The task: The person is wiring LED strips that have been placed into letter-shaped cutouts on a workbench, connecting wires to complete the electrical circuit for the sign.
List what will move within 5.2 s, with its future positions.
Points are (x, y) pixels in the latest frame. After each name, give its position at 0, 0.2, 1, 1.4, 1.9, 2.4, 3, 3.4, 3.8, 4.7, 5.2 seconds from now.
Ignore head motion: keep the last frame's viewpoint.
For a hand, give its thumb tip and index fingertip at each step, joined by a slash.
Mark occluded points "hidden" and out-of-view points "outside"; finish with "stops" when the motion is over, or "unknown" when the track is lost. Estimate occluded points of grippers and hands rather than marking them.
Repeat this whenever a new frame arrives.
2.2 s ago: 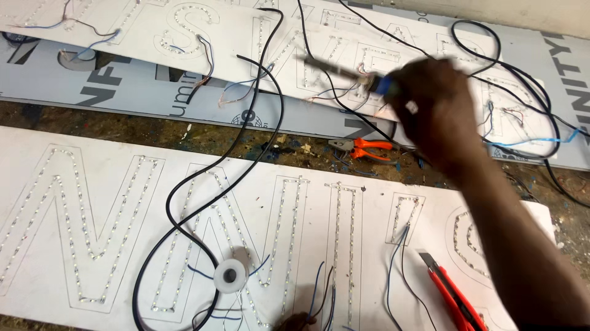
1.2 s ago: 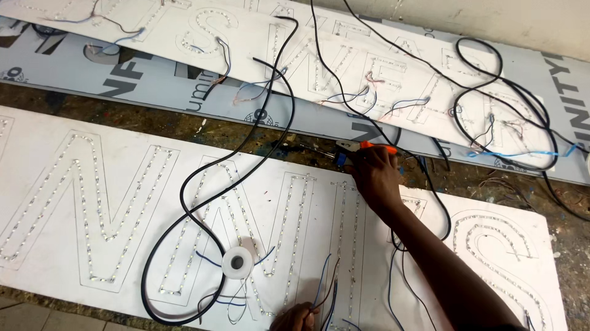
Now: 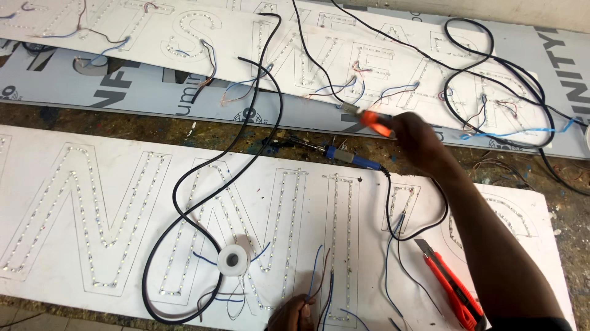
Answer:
orange-handled pliers: (369, 119) (447, 110) outside outside outside outside outside outside outside outside outside
short blue and brown wire pair: (318, 274) (315, 273) outside outside outside outside outside outside outside outside outside
left hand: (305, 305)/(313, 301) (301, 305)/(310, 294) outside outside outside outside outside outside outside stops
right hand: (391, 125)/(392, 134) (450, 141)/(438, 151) outside outside outside outside outside outside outside outside outside

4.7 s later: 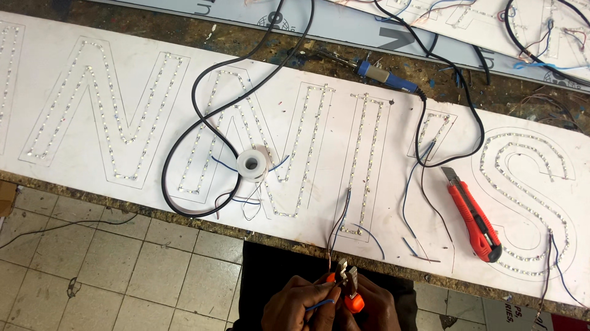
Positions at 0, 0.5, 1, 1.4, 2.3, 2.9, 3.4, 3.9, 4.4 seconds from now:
orange-handled pliers: (346, 287) (348, 287) (351, 290) (350, 288) (353, 281) (355, 280) (354, 289) (359, 281) (425, 268)
short blue and brown wire pair: (321, 303) (325, 303) (328, 309) (332, 311) (332, 318) (332, 320) (330, 314) (328, 308) (327, 303)
left hand: (338, 289)/(335, 285) (339, 288)/(335, 286) (342, 288)/(340, 286) (345, 291)/(342, 287) (344, 288)/(341, 289) (345, 290)/(344, 293) (355, 293)/(353, 303) (354, 286)/(355, 300) (338, 291)/(346, 292)
right hand: (332, 294)/(325, 287) (333, 291)/(332, 298) (334, 290)/(340, 303) (336, 299)/(324, 286) (342, 276)/(337, 284) (342, 280)/(336, 274) (343, 292)/(322, 285) (348, 282)/(328, 277) (409, 261)/(387, 252)

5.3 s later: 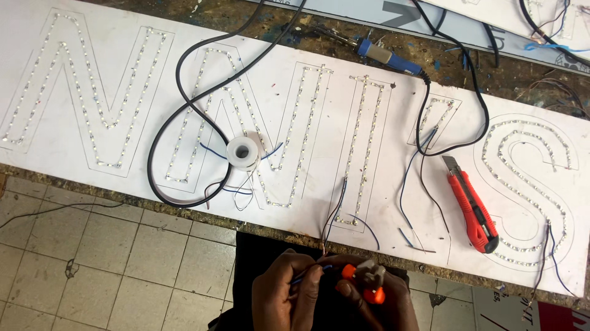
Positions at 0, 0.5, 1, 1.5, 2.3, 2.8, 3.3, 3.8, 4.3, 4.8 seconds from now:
orange-handled pliers: (365, 279) (346, 272) (342, 269) (344, 275) (335, 279) (342, 277) (343, 273) (341, 276) (346, 279) (473, 242)
short blue and brown wire pair: (309, 274) (316, 287) (316, 280) hidden hidden hidden (339, 296) (335, 298) (341, 286) (328, 302)
left hand: (316, 266)/(320, 279) (336, 269)/(326, 288) (334, 264)/(328, 280) (341, 273)/(333, 288) (342, 276)/(332, 296) (347, 274)/(337, 292) (349, 276)/(341, 296) (342, 280)/(340, 296) (341, 284)/(341, 296) (331, 277)/(330, 286)
right hand: (339, 279)/(326, 262) (328, 280)/(307, 260) (325, 273)/(311, 260) (322, 276)/(309, 265) (332, 271)/(300, 272) (333, 284)/(315, 274) (335, 275)/(308, 265) (331, 282)/(308, 267) (330, 282)/(316, 280) (425, 237)/(402, 236)

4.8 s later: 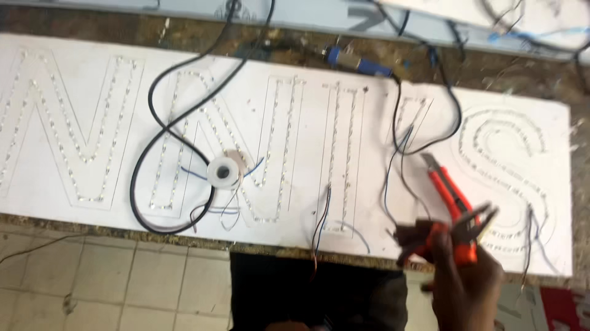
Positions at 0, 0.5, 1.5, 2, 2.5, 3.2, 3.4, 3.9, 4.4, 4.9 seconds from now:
orange-handled pliers: (456, 237) (354, 298) (346, 301) (339, 304) (329, 315) (348, 304) (362, 287) (370, 283) (366, 273) (340, 280)
short blue and brown wire pair: (321, 315) outside (278, 309) (279, 314) (278, 315) (324, 307) (334, 306) (325, 287) (319, 279) (315, 293)
left hand: (321, 290)/(322, 298) (320, 317)/(328, 330) (234, 273)/(252, 277) (228, 286)/(250, 291) (228, 304)/(247, 303) (322, 320)/(312, 280) (330, 309)/(329, 318) (315, 286)/(315, 298) (313, 285)/(309, 285) (314, 296)/(313, 299)
right hand: (411, 237)/(390, 238) (334, 308)/(314, 276) (316, 310)/(316, 301) (308, 317)/(307, 320) (302, 330)/outside (338, 315)/(350, 310) (348, 302)/(370, 301) (339, 291)/(341, 293) (344, 276)/(335, 272) (323, 289)/(310, 274)

